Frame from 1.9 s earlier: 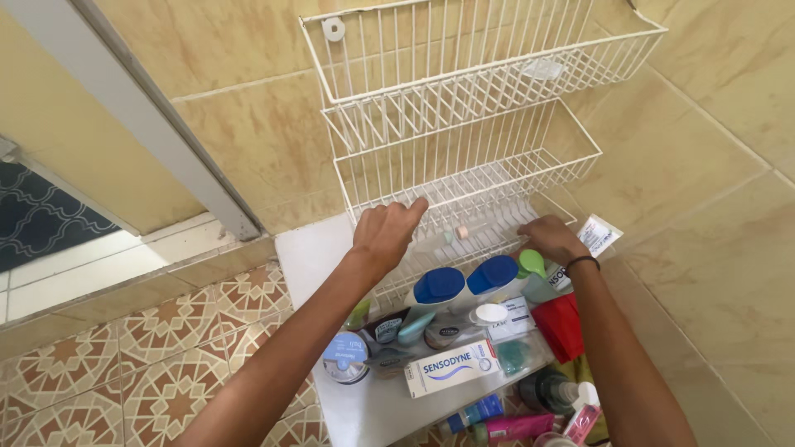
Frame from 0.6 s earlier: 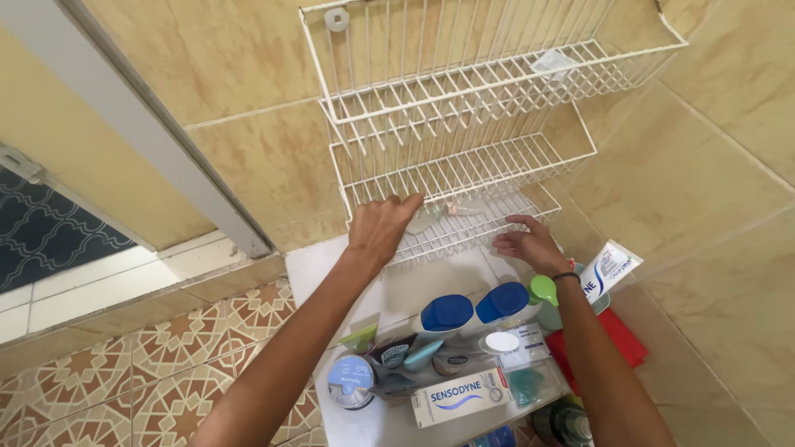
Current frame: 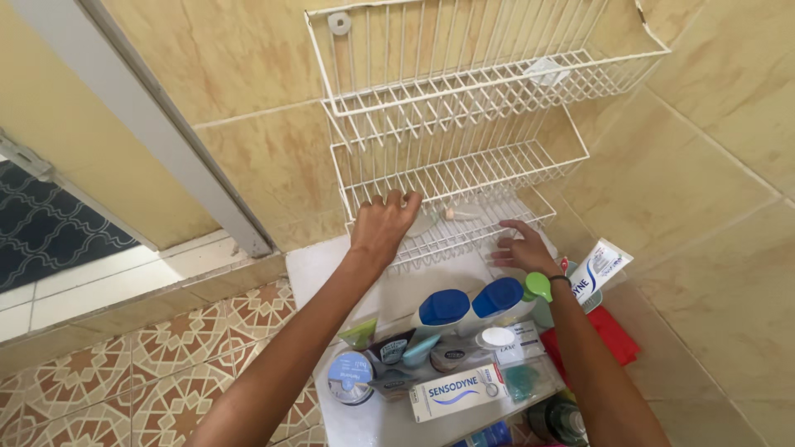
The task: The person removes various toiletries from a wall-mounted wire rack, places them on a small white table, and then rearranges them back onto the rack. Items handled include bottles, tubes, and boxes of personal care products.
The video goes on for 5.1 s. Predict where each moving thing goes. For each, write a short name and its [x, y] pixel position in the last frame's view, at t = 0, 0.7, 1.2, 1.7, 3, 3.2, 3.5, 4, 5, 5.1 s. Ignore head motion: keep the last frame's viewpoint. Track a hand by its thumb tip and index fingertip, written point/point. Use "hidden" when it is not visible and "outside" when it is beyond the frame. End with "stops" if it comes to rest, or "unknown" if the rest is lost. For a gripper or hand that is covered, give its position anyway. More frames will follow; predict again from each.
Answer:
white three-tier wire rack: [462, 128] [465, 130] [461, 128] [461, 127] [474, 157] stops
small clear bottle with peach cap: [462, 215] [462, 215] [462, 215] [462, 215] [462, 215] [462, 215] [468, 205] [496, 223] [580, 276] [561, 316]
small clear bottle with pale green cap: [424, 223] [424, 223] [424, 223] [424, 223] hidden hidden hidden hidden [300, 379] [326, 412]
left hand: [392, 220]/[406, 198] [394, 222]/[404, 210] [388, 224]/[401, 200] [387, 220]/[403, 193] [417, 254]/[415, 231] [409, 245]/[409, 232] [408, 246]/[405, 243] [383, 254]/[382, 246] [276, 375]/[257, 371] [308, 413]/[297, 405]
right hand: [502, 244]/[501, 225] [506, 233]/[501, 219] [505, 236]/[502, 220] [506, 238]/[503, 222] [504, 219]/[513, 215] [498, 229]/[509, 218] [484, 236]/[479, 211] [490, 224]/[490, 207] [609, 291]/[606, 274] [609, 328]/[602, 302]

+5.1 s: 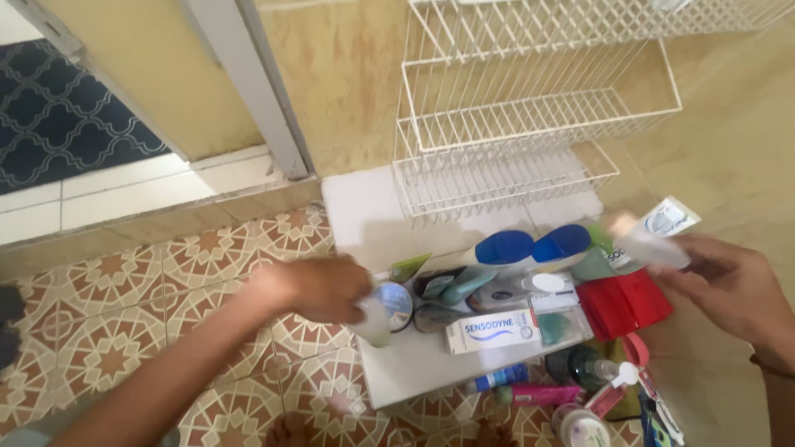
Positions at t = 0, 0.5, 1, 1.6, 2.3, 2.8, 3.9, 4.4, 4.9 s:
small clear bottle with peach cap: [648, 243] [473, 367] [463, 349] [455, 334] [440, 331] [432, 329] stops
small clear bottle with pale green cap: [371, 319] [399, 343] [405, 340] [413, 336] [415, 330] stops
left hand: [359, 316]/[345, 309] [388, 346]/[382, 335] [395, 344]/[385, 340] [400, 349]/[388, 343] [504, 439]/[519, 423] [538, 428]/[541, 410] [479, 371]/[488, 344] [486, 360]/[476, 316] [482, 353]/[471, 306]
right hand: [661, 272]/[656, 248] [499, 377]/[479, 347] [445, 366]/[445, 349] [454, 357]/[456, 336] [668, 421]/[669, 399] [620, 341]/[615, 332] [502, 344]/[498, 333] [499, 339]/[495, 328] [493, 322]/[491, 316]

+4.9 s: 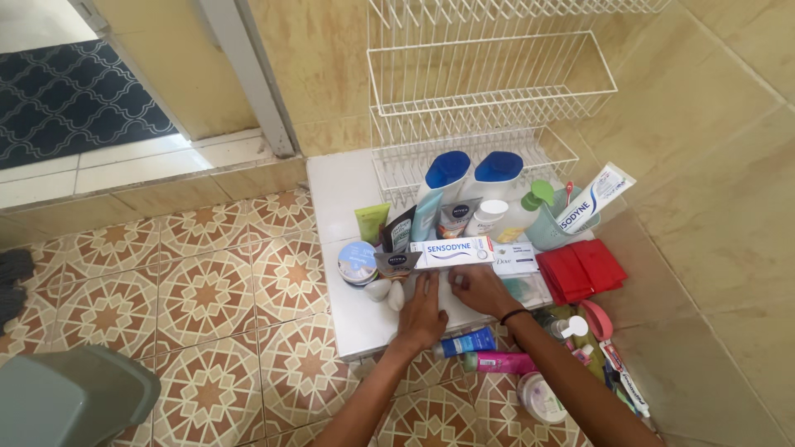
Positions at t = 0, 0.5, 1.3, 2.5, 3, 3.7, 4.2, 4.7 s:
left hand: [443, 314]/[434, 271] [444, 317]/[445, 291] [449, 391]/[468, 366] [441, 384]/[459, 364] [437, 380]/[458, 359] [438, 384]/[457, 357] [438, 384]/[456, 358] [440, 382]/[458, 365]
right hand: [455, 287]/[453, 282] [454, 283]/[455, 277] [458, 289]/[455, 281] [461, 299]/[458, 290] [494, 254]/[497, 239] [512, 204]/[507, 170] [523, 234]/[524, 214] [502, 234]/[502, 223]

